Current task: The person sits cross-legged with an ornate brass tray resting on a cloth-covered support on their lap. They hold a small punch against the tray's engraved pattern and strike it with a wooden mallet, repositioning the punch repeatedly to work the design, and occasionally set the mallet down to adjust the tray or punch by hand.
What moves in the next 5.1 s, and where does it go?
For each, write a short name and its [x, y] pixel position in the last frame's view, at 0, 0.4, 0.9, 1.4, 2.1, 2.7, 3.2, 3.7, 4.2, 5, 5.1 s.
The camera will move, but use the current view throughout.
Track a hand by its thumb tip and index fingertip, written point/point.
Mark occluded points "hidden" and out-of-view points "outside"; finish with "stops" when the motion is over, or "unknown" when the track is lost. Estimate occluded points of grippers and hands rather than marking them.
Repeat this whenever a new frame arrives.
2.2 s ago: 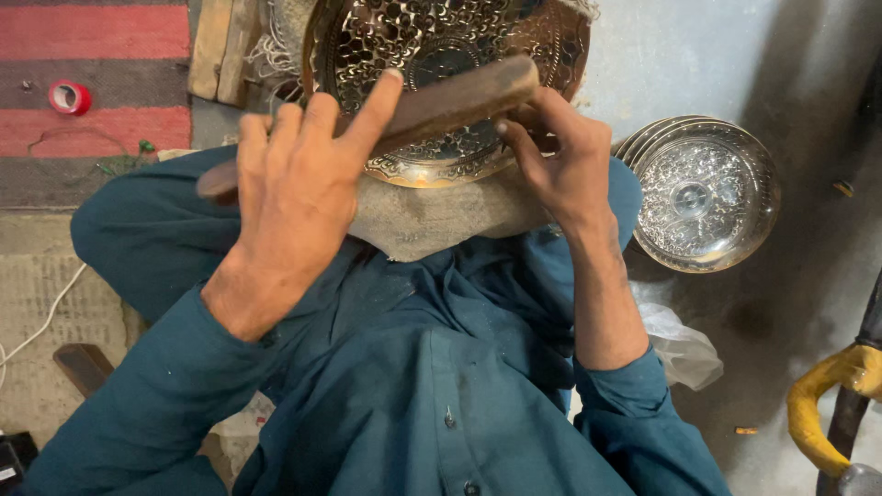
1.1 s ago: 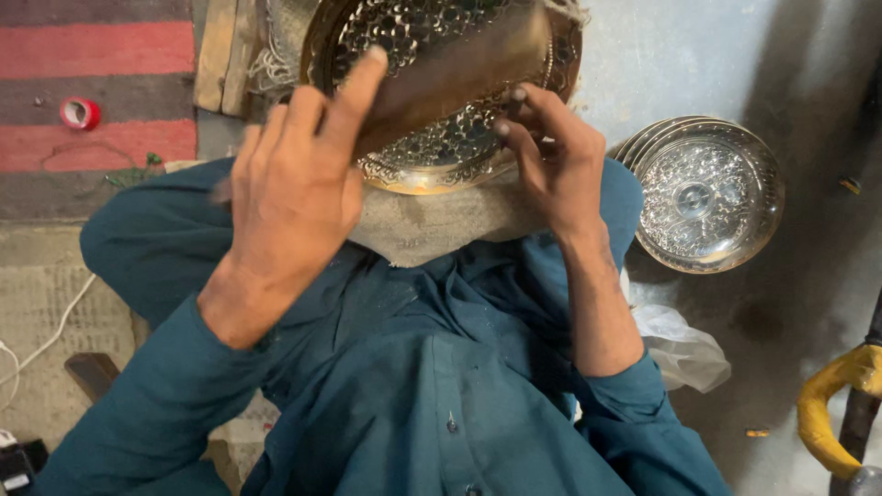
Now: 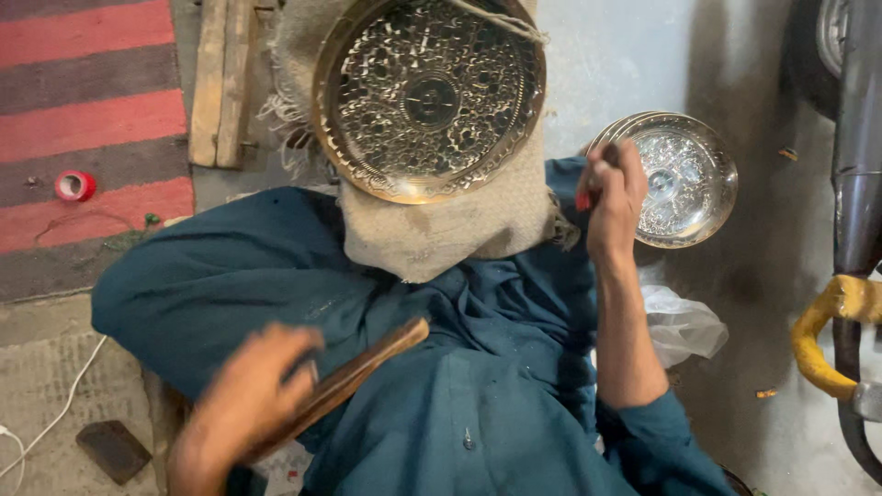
wooden mallet stick: [324, 400] [357, 364] [357, 364] [357, 364] [357, 364] [350, 345] [303, 327] [362, 138] [344, 96] [370, 101] [351, 99]
small metal punch with red tape: [593, 179] hidden hidden hidden [607, 230] [522, 171] [477, 159] [465, 165] [463, 158] [466, 155] [459, 160]
beige rope cord: [493, 18] [493, 18] [505, 18] [487, 60] [448, 12] stops
left hand: [313, 371]/[321, 334] [332, 110]/[324, 83] outside outside outside [359, 359]/[354, 328] [304, 349]/[321, 304] [327, 187]/[367, 109] [329, 117]/[389, 66] [342, 128]/[404, 65] [339, 117]/[406, 63]
right hand: [602, 160]/[593, 157] [549, 19]/[537, 13] [560, 2]/[560, 48] outside/[572, 36] [610, 232]/[608, 219] [509, 179]/[528, 152] [467, 172]/[478, 151] [463, 174]/[479, 147] [457, 173]/[469, 147] stops

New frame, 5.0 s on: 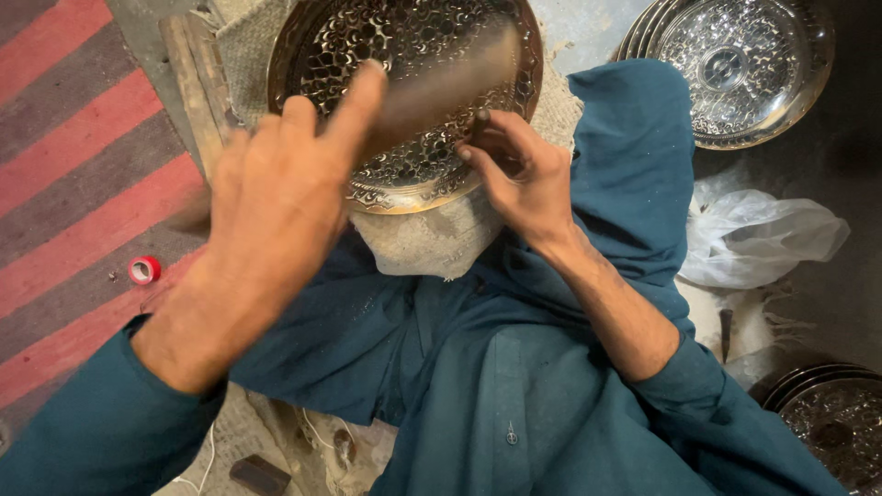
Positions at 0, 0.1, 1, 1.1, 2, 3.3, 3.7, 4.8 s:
wooden mallet stick: [347, 138] [327, 145] [316, 146] [346, 126] [363, 155] [345, 135] [334, 139] [344, 158]
left hand: [335, 162]/[371, 72] [327, 153]/[373, 70] [316, 145]/[365, 59] [320, 157]/[363, 61] [341, 205]/[362, 97] [303, 160]/[358, 78] [312, 169]/[351, 70] [329, 188]/[362, 91]
right hand: [468, 152]/[474, 119] [470, 151]/[475, 116] [474, 149]/[477, 115] [471, 151]/[474, 123] [478, 147]/[481, 106] [473, 150]/[476, 112] [471, 144]/[481, 105] [478, 141]/[486, 99]

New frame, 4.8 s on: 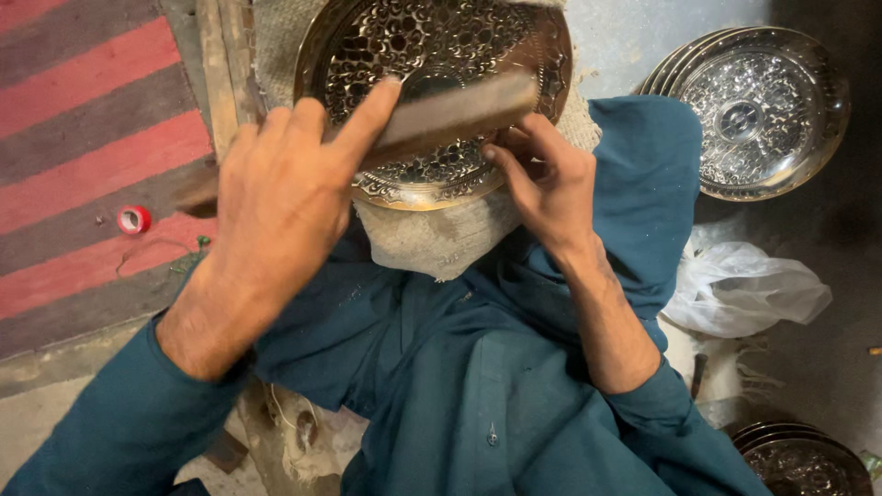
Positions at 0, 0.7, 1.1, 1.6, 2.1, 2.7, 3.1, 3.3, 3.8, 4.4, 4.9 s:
wooden mallet stick: [358, 145] [352, 149] [336, 143] [325, 134] [370, 145] [383, 135] [391, 124] [381, 132] [368, 134] [349, 143] [376, 132]
small metal punch with red tape: [496, 139] [497, 140] [493, 137] [491, 133] [503, 125] [508, 122] [509, 121] [509, 121] [503, 125] [501, 126] [506, 116]
left hand: [337, 170]/[387, 81] [339, 165]/[378, 75] [316, 142]/[371, 70] [316, 135]/[373, 57] [343, 199]/[363, 95] [350, 179]/[384, 83] [349, 167]/[383, 80] [354, 170]/[381, 78] [331, 154]/[380, 74] [333, 142]/[386, 70] [347, 196]/[356, 100]
right hand: [492, 149]/[507, 110] [492, 152]/[500, 112] [493, 148]/[503, 112] [490, 145]/[500, 115] [505, 145]/[511, 98] [501, 139]/[512, 102] [500, 139]/[509, 104] [499, 142]/[507, 106] [498, 143]/[504, 101] [502, 139]/[508, 103] [508, 137]/[508, 90]

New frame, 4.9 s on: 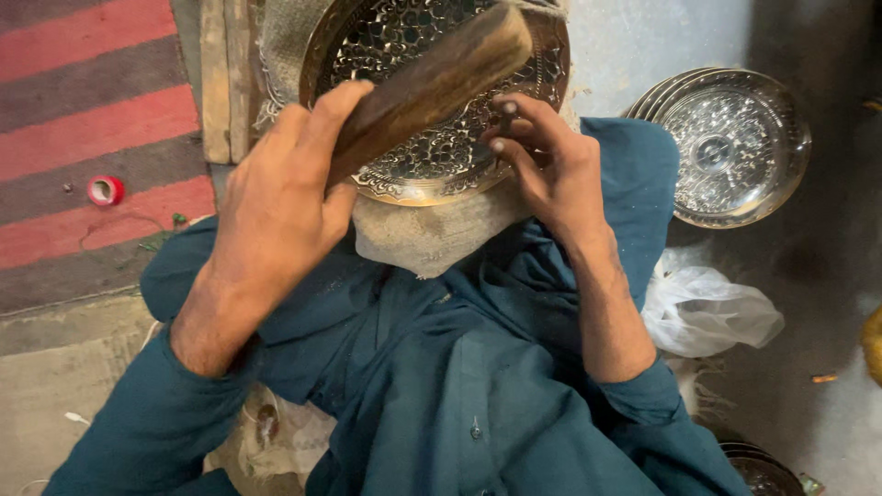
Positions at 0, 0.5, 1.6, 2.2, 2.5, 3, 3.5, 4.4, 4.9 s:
wooden mallet stick: [375, 121] [382, 124] [374, 138] [353, 149] [343, 148] [379, 138] [367, 152] [387, 116] [351, 141]
left hand: [338, 182]/[358, 86] [351, 179]/[365, 73] [345, 172]/[372, 77] [321, 153]/[375, 69] [318, 142]/[375, 65] [352, 189]/[365, 92] [346, 173]/[383, 81] [339, 166]/[373, 77] [323, 156]/[371, 72]

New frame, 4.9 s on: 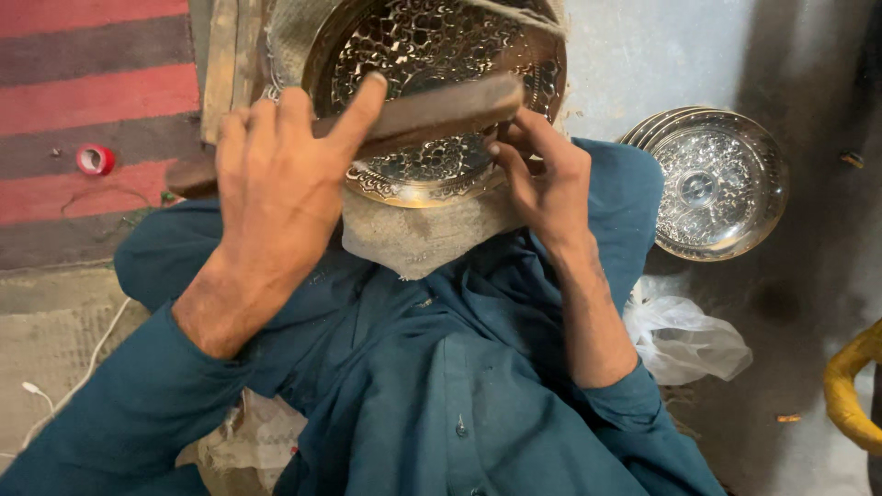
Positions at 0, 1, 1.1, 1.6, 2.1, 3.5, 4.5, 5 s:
wooden mallet stick: [347, 135] [380, 176] [377, 174] [391, 147] [366, 145] [370, 341] stops
small metal punch with red tape: [496, 135] [526, 139] [520, 137] [512, 134] [504, 142] hidden [636, 96] [633, 56]
beige rope cord: [517, 15] [517, 15] [517, 15] [517, 15] [517, 15] [517, 15] [489, 15] [465, 26]
left hand: [319, 148]/[375, 71] [362, 216]/[374, 130] [359, 219]/[372, 135] [361, 196]/[377, 103] [359, 158]/[384, 58] [335, 144]/[321, 123] outside outside/[309, 5]
right hand: [498, 144]/[508, 109] [524, 142]/[536, 111] [516, 144]/[527, 111] [502, 146]/[517, 111] [501, 148]/[508, 123] [552, 70]/[567, 83] [646, 39]/[611, 68] [619, 8]/[594, 36]

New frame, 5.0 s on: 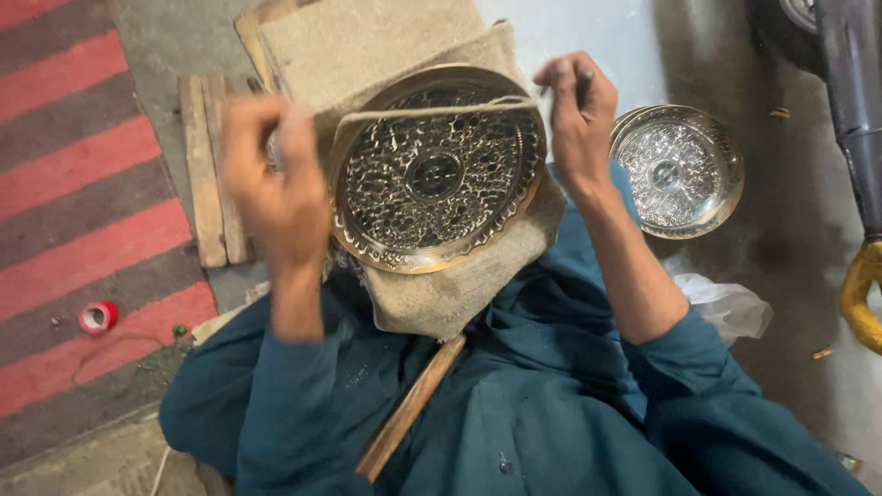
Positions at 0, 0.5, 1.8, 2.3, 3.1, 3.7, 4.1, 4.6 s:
wooden mallet stick: [409, 411] [409, 408] [315, 328] [287, 223] [306, 216] [311, 213] [313, 207] [314, 205]
small metal punch with red tape: [579, 88] [579, 214] [457, 220] [457, 220] [449, 227] stops
left hand: [298, 110]/[300, 130] [415, 395]/[405, 380] [341, 341]/[317, 266] [303, 227]/[368, 161] [332, 219]/[392, 153] [331, 222]/[392, 152] [333, 215]/[399, 151] [335, 202]/[399, 150]
right hand: [555, 55]/[539, 81] [584, 218]/[579, 204] [449, 227]/[455, 213] [446, 229]/[457, 205] [444, 230]/[453, 213] stops

